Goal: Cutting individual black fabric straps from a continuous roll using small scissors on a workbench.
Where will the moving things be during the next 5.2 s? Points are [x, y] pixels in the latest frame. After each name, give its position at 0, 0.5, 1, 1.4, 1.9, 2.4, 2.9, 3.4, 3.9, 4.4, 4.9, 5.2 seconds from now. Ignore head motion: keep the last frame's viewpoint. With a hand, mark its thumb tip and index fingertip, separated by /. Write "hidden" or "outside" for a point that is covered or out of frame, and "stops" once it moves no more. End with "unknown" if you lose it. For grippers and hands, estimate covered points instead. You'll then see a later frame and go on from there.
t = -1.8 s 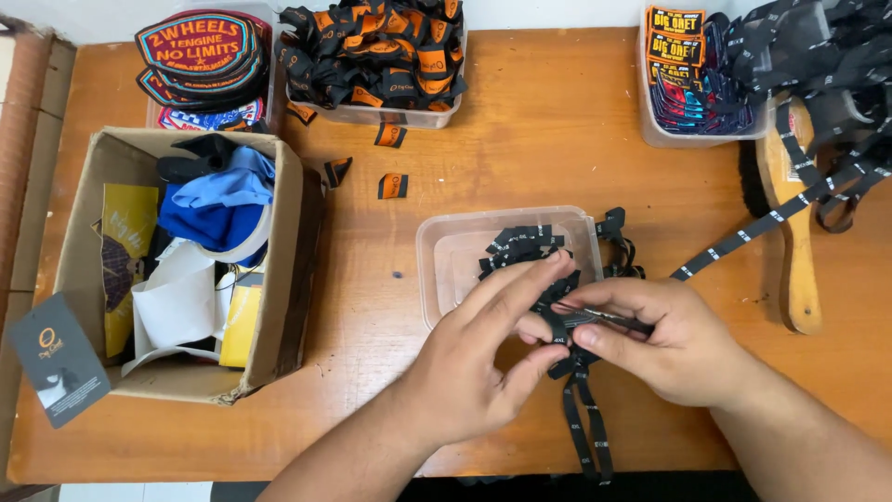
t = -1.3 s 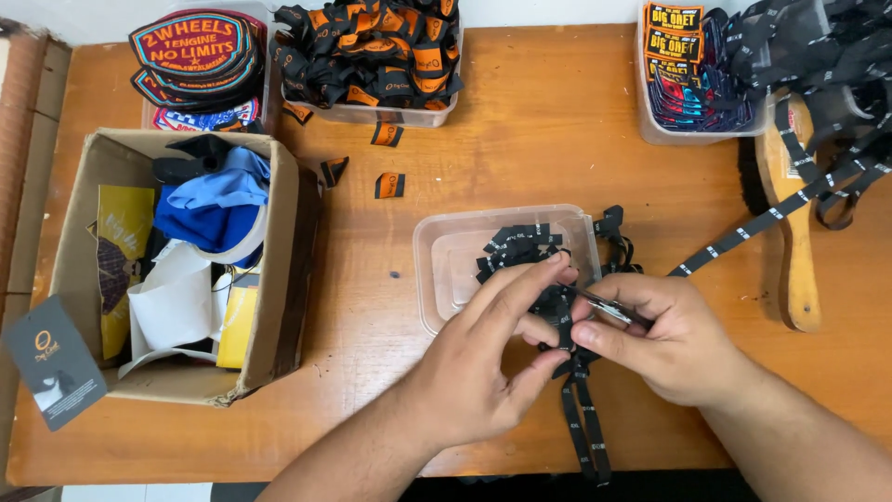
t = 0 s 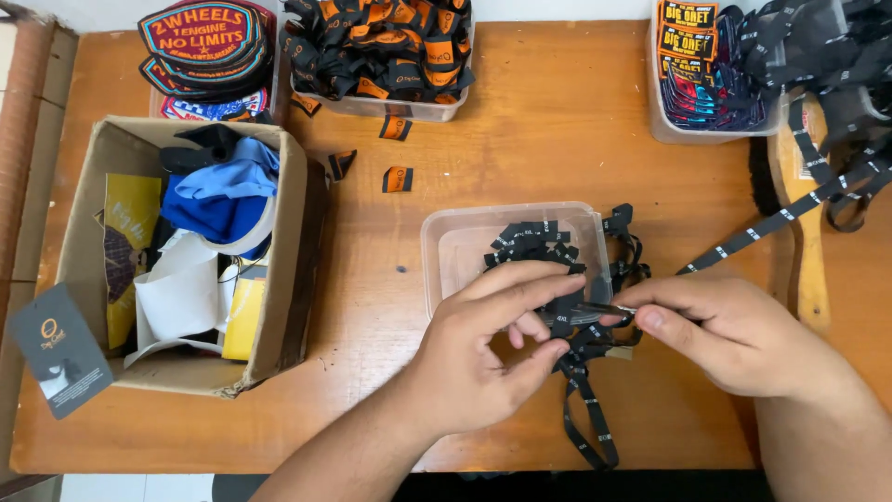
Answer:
small black thread snips: [608, 311] [598, 312] [600, 311] [599, 313] [597, 311] [595, 314] [614, 281] [622, 309] [636, 287] [605, 311] [598, 315] [598, 314]
left hand: [562, 345]/[578, 285] [564, 345]/[579, 285] [564, 345]/[579, 285] [564, 347]/[577, 280] [565, 348]/[578, 282] [564, 351]/[580, 279] [539, 322]/[546, 236] [578, 347]/[564, 248] [568, 351]/[598, 313] [560, 343]/[581, 291] [561, 351]/[587, 294] [562, 351]/[585, 291]
right hand: [645, 317]/[610, 311] [630, 318]/[596, 320] [628, 319]/[595, 319] [630, 317]/[596, 319] [629, 318]/[596, 320] [626, 320]/[593, 320] [638, 294]/[601, 281] [588, 320]/[586, 317] [606, 298]/[593, 279] [637, 317]/[606, 317] [629, 319]/[595, 319] [628, 320]/[596, 320]

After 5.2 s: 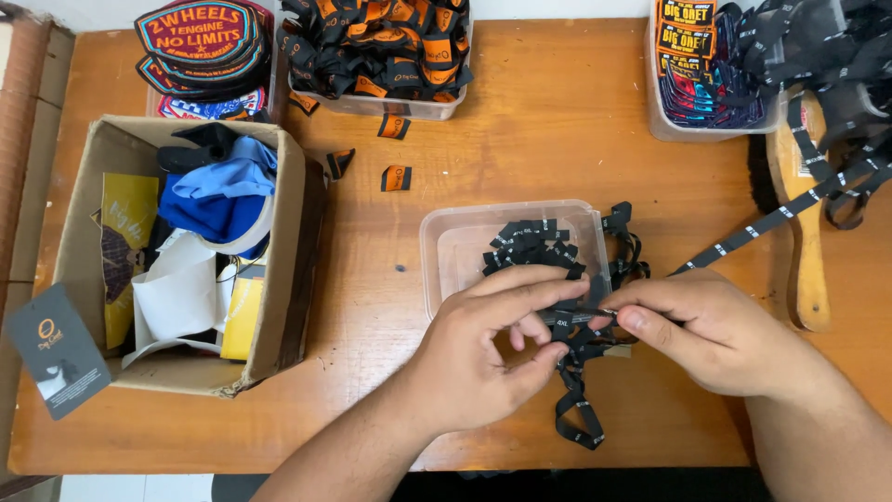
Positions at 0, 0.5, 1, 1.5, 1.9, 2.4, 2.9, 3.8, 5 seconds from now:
small black thread snips: [596, 312] [594, 312] [595, 313] [601, 307] [633, 297] [641, 291] [632, 284] [597, 311] [632, 301]
long black size-label ribbon: [577, 343] [577, 344] [578, 344] [579, 343] [583, 345] [592, 333] [581, 341] stops
left hand: [561, 349]/[583, 289] [560, 350]/[585, 289] [560, 351]/[583, 291] [556, 349]/[579, 283] [559, 333]/[565, 251] [572, 350]/[559, 260] [552, 339]/[578, 290] [556, 347]/[585, 292] [554, 320]/[549, 237]
right hand: [627, 319]/[594, 319] [625, 316]/[592, 316] [624, 315]/[593, 320] [630, 309]/[603, 312] [602, 310]/[586, 278] [602, 300]/[604, 303] [655, 296]/[621, 276] [625, 316]/[589, 319] [602, 319]/[586, 289]

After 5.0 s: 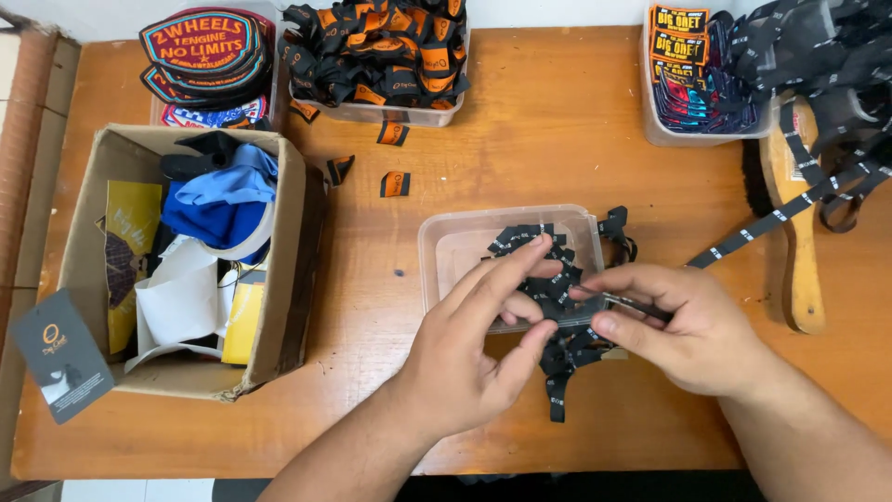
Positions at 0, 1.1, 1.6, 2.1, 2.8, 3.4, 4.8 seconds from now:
small black thread snips: [627, 304] [625, 292] [596, 316] [591, 317] [602, 289] [615, 302] [596, 317]
left hand: [549, 323]/[542, 242] [578, 358]/[592, 326] [562, 349]/[574, 289] [563, 352]/[576, 292] [529, 318]/[541, 251] [559, 333]/[546, 245] [564, 350]/[578, 294]
right hand: [598, 322]/[582, 293] [591, 306]/[593, 311] [625, 319]/[592, 320] [620, 319]/[587, 320] [630, 293]/[598, 296] [589, 319]/[569, 287] [622, 321]/[587, 323]

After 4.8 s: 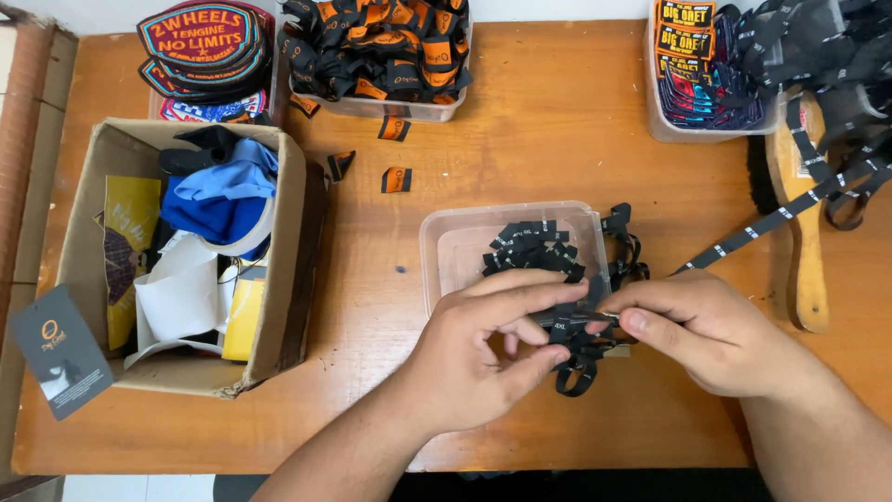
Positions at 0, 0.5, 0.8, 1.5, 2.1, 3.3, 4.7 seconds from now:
small black thread snips: [599, 315] [595, 314] [595, 314] [608, 287] [632, 305] [595, 313] [605, 281]
left hand: [568, 349]/[583, 293] [566, 350]/[581, 291] [568, 350]/[583, 291] [539, 312]/[547, 241] [575, 344]/[564, 263] [563, 352]/[581, 288] [531, 308]/[543, 236]
right hand: [626, 319]/[591, 322] [623, 319]/[590, 319] [622, 320]/[591, 320] [635, 292]/[601, 293] [593, 316]/[597, 309] [625, 317]/[592, 317] [631, 287]/[596, 286]

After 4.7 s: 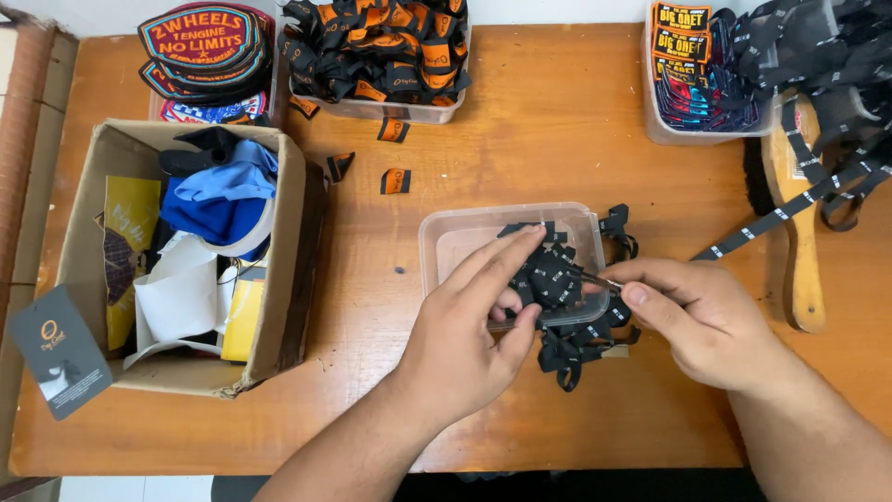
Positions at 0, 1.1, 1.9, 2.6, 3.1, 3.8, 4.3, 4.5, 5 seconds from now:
small black thread snips: [602, 282] [640, 285] [596, 312] [590, 309] [603, 290] [642, 284] [631, 293] [599, 313] [594, 309]
left hand: [528, 309]/[541, 236] [561, 345]/[585, 302] [556, 344]/[575, 289] [554, 351]/[576, 285] [525, 302]/[525, 229] [568, 349]/[575, 310] [538, 338]/[567, 285] [544, 345]/[576, 290] [547, 344]/[575, 289]
right hand: [628, 288]/[593, 287] [620, 294]/[601, 272] [624, 318]/[587, 316] [621, 314]/[588, 317] [629, 296]/[595, 296] [599, 299]/[604, 297] [659, 296]/[622, 296] [628, 315]/[594, 318] [622, 313]/[587, 318]

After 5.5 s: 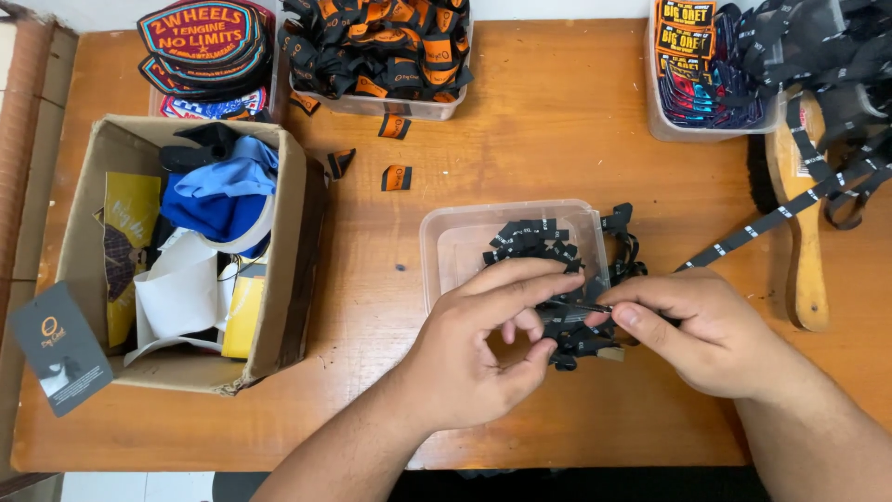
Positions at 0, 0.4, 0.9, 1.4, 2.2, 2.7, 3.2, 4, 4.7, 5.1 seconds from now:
small black thread snips: [591, 307] [599, 299] [605, 305] [636, 280] [692, 282] [710, 269] [804, 250] [622, 308] [672, 297] [659, 298]
long black size-label ribbon: [573, 337] [575, 338] [574, 331] [572, 328] [587, 318] [591, 316] [611, 329] [568, 331] [583, 344] [583, 350]
left hand: [545, 344]/[577, 284] [515, 303]/[531, 234] [564, 331]/[561, 238] [556, 335]/[526, 230] [578, 353]/[559, 294] [576, 355]/[572, 308] [573, 342]/[578, 306] [501, 333]/[525, 286] [567, 360]/[559, 323] [535, 321]/[566, 326]
right hand: [619, 313]/[587, 316] [627, 304]/[595, 307] [581, 328]/[568, 297] [581, 311]/[633, 314] [598, 307]/[659, 310] [611, 294]/[674, 301] [706, 258]/[746, 274] [566, 336]/[615, 328] [604, 332]/[653, 324] [615, 332]/[660, 330]

